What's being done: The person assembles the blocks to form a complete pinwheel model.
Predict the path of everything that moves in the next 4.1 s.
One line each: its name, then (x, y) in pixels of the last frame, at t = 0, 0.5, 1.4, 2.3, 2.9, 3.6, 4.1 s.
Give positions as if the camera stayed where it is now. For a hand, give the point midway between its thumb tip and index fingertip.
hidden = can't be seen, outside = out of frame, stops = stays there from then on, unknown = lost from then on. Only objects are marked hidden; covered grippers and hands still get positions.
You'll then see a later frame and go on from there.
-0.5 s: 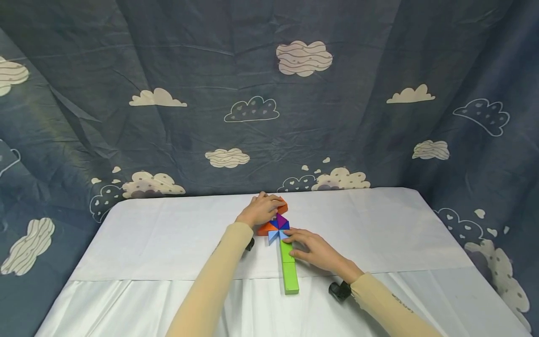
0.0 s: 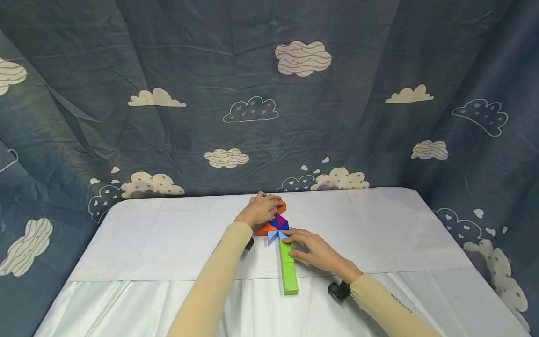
orange triangular block: (281, 207) (275, 208) (268, 212) (260, 214) (255, 214) (265, 233) (271, 243)
left hand: (288, 205) (283, 205) (274, 209) (267, 213) (261, 215) (272, 232) (281, 242)

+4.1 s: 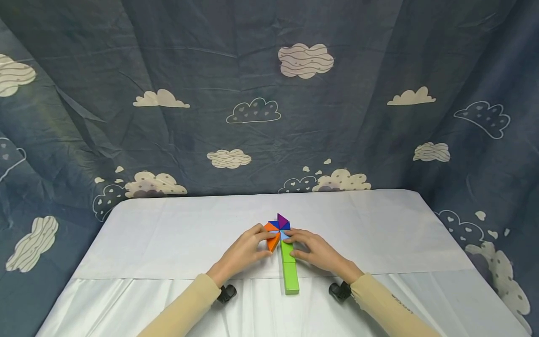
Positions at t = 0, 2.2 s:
left hand: (282, 242) (282, 255)

